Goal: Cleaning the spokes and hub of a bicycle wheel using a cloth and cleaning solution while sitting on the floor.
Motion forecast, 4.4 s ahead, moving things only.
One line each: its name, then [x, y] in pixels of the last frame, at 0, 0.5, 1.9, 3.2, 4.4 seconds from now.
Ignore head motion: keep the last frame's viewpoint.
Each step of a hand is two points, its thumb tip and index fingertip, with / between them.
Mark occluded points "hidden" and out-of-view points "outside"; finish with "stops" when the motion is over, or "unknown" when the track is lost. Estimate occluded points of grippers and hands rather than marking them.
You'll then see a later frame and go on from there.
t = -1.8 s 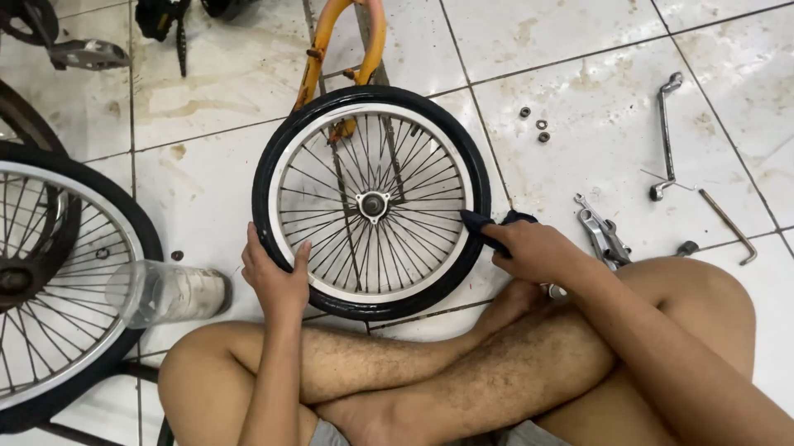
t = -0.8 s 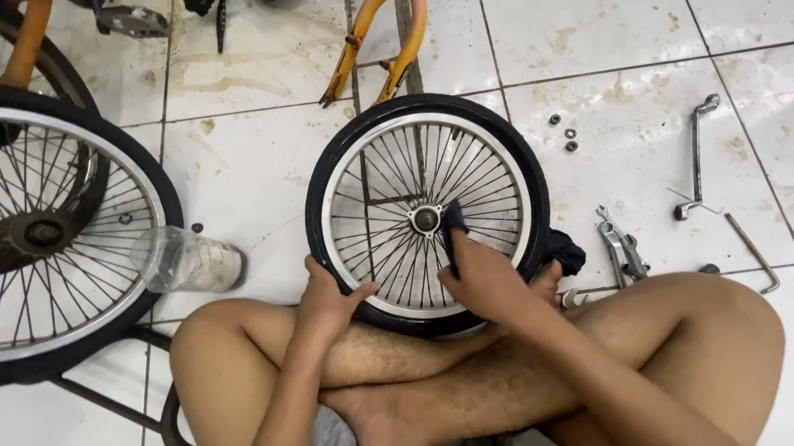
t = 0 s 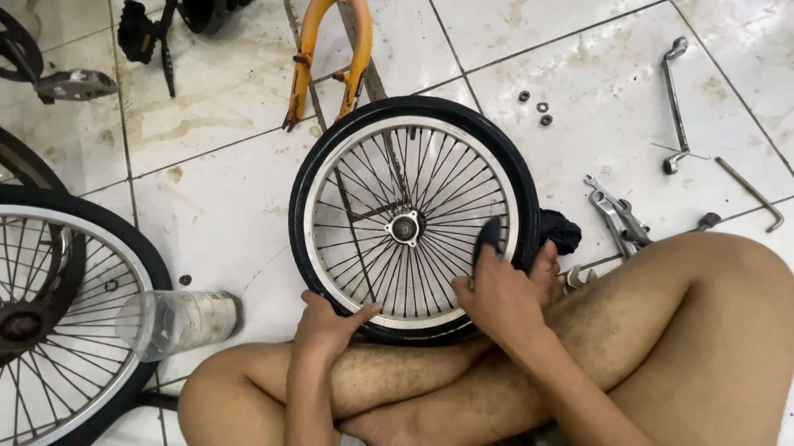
navy blue cloth: [488, 238] [481, 230] [449, 245] [451, 255] [459, 268]
right hand: [472, 282]/[488, 268] [473, 251]/[493, 225] [432, 273]/[456, 245] [429, 284]/[455, 255] [445, 286]/[467, 262]

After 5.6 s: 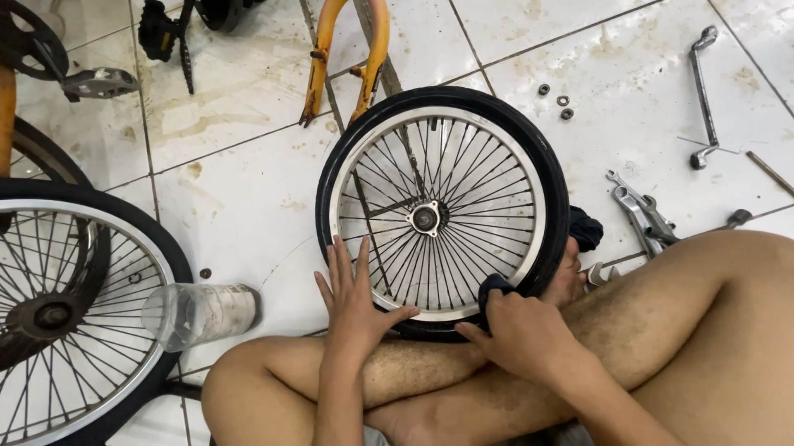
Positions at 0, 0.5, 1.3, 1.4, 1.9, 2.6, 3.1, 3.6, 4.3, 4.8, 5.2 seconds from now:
navy blue cloth: [494, 292] [451, 257] [454, 260] [458, 270] [443, 292] [473, 248] [451, 249] [506, 266] [473, 241] [502, 241] [519, 213]
left hand: [419, 316]/[362, 237] [415, 294]/[373, 248] [425, 298]/[384, 258] [429, 301]/[379, 258] [423, 300]/[384, 261] [424, 283]/[381, 260] [422, 278]/[383, 244] [410, 272]/[383, 254] [422, 276]/[393, 264] stops
right hand: [463, 324]/[503, 321] [445, 299]/[454, 259] [446, 301]/[458, 263] [445, 304]/[466, 277] [419, 280]/[442, 260] [458, 285]/[478, 250] [442, 288]/[453, 248] [471, 301]/[507, 295] [456, 275]/[480, 242] [483, 263]/[514, 235] [495, 242]/[523, 206]

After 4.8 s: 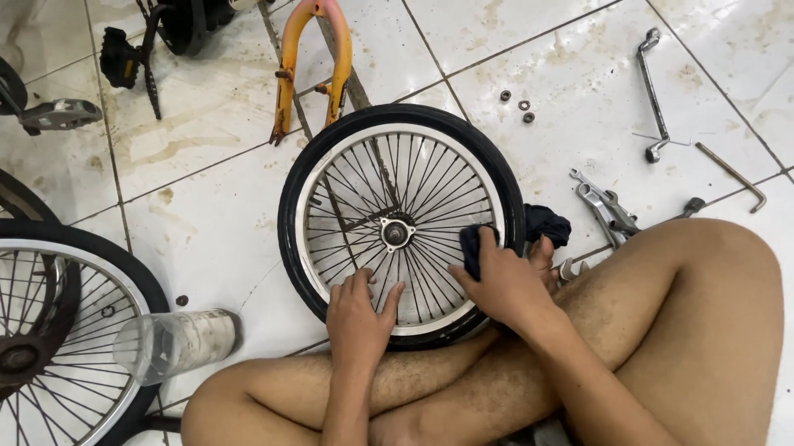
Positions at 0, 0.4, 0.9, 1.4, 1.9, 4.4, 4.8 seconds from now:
navy blue cloth: [475, 245] [487, 217] [462, 239] [413, 247] [450, 233] hidden hidden
crumpled black cloth: [547, 225] [547, 225] [547, 225] [547, 225] [547, 225] [539, 221] [549, 177]
left hand: [401, 285]/[373, 279] [401, 286]/[374, 279] [401, 286]/[374, 280] [401, 285]/[376, 280] [404, 305]/[382, 278] unknown
right hand: [457, 268]/[486, 239] [466, 247]/[492, 210] [450, 250]/[470, 211] [423, 273]/[417, 246] [468, 254]/[454, 232] [544, 213]/[540, 197] [555, 169]/[552, 152]

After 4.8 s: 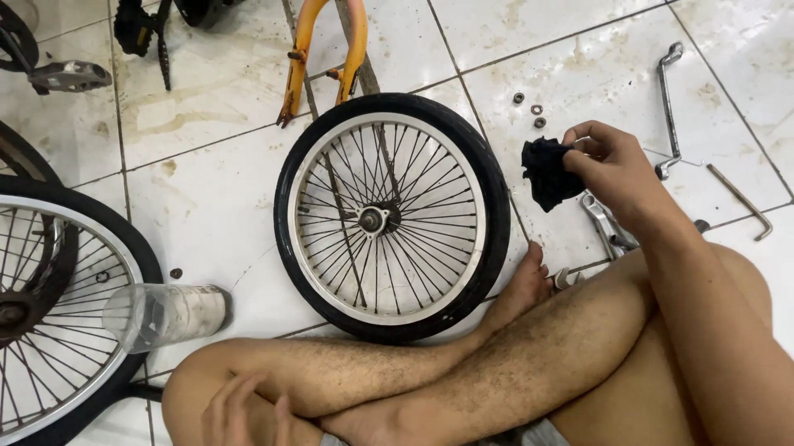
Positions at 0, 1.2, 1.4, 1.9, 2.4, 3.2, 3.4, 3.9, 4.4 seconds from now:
small bicycle wheel with white rim and silver hub: [385, 219] [392, 205] [393, 213] [392, 212] [394, 216] stops
crumpled black cloth: [551, 172] [472, 190] [464, 196] [467, 200] [442, 240] [438, 248] [495, 178] [455, 219] [435, 285]
left hand: [312, 391]/[283, 358] [384, 272]/[335, 241] [392, 279]/[346, 251] [401, 288]/[359, 261] [392, 284]/[361, 269] [434, 292]/[398, 268] [435, 292]/[390, 263] [433, 294]/[395, 272] [426, 295]/[394, 266]
right hand: [557, 164]/[556, 146] [472, 218]/[462, 182] [469, 221]/[457, 199] [470, 213]/[458, 190] [448, 264]/[428, 242] [448, 264]/[429, 245] [485, 206]/[474, 182] [461, 231]/[444, 207] [445, 292]/[426, 285]

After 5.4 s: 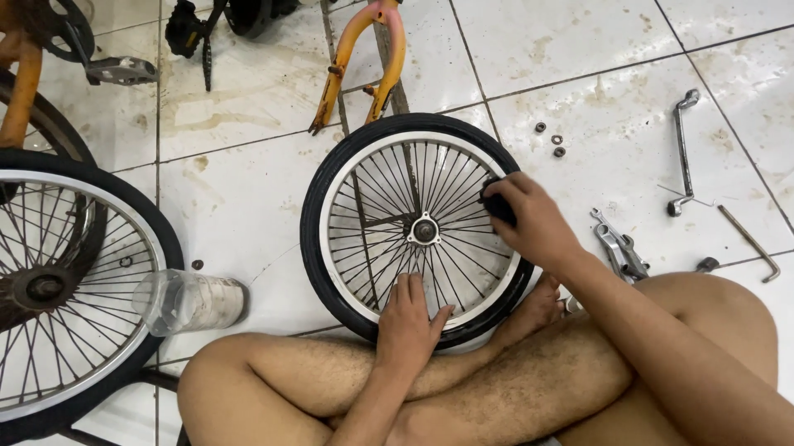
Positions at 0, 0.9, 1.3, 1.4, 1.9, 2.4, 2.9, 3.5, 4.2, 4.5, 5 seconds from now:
crumpled black cloth: [499, 204] [487, 237] [464, 228] [464, 233] [482, 213] [475, 242] [493, 196] [486, 212] [487, 196] [462, 259] [466, 251]
left hand: [450, 304]/[420, 279] [448, 302]/[420, 281] [446, 302]/[420, 281] [446, 302]/[420, 282] [445, 302]/[421, 283] [446, 302]/[420, 282] [433, 296]/[412, 279] [410, 300]/[364, 244] [430, 289]/[378, 264] [404, 278]/[377, 275] [401, 303]/[356, 245]
right hand: [492, 227]/[483, 199] [484, 237]/[482, 220] [472, 255]/[450, 217] [477, 258]/[454, 233] [476, 236]/[466, 203] [495, 267]/[471, 241] [497, 225]/[488, 195] [487, 234]/[482, 211] [494, 220]/[480, 192] [473, 277]/[453, 254] [473, 275]/[459, 247]

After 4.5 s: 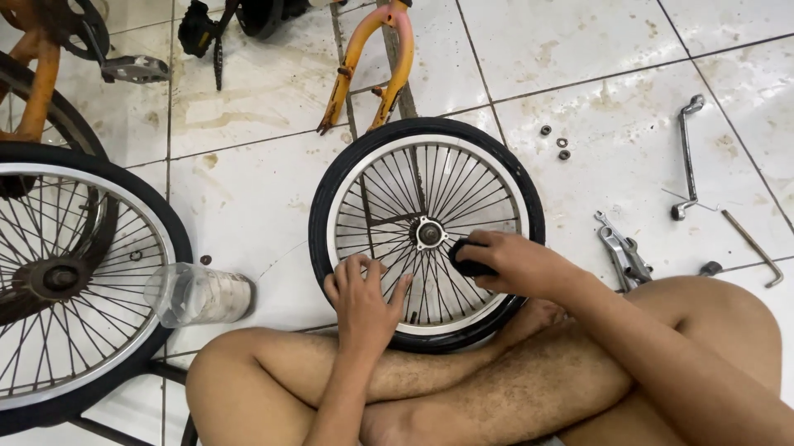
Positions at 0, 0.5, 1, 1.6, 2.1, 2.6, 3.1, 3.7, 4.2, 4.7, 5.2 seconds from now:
crumpled black cloth: [470, 258] [475, 250] [472, 235] [446, 283] [457, 247] [471, 227] [479, 226] [502, 214] [458, 236] stops
left hand: [412, 276]/[385, 272] [409, 301]/[366, 243] [446, 302]/[391, 267] [452, 301]/[397, 277] [449, 296]/[396, 273] [450, 295]/[398, 272] [451, 296]/[400, 271] [450, 295]/[399, 272] [453, 290]/[404, 267] stops
right hand: [482, 275]/[462, 252] [481, 274]/[468, 246] [476, 261]/[469, 236] [463, 292]/[447, 271] [473, 267]/[458, 235] [480, 248]/[467, 217] [485, 243]/[475, 211] [507, 229]/[496, 198] [466, 242]/[469, 218] [465, 255]/[468, 219] [452, 248]/[458, 228]

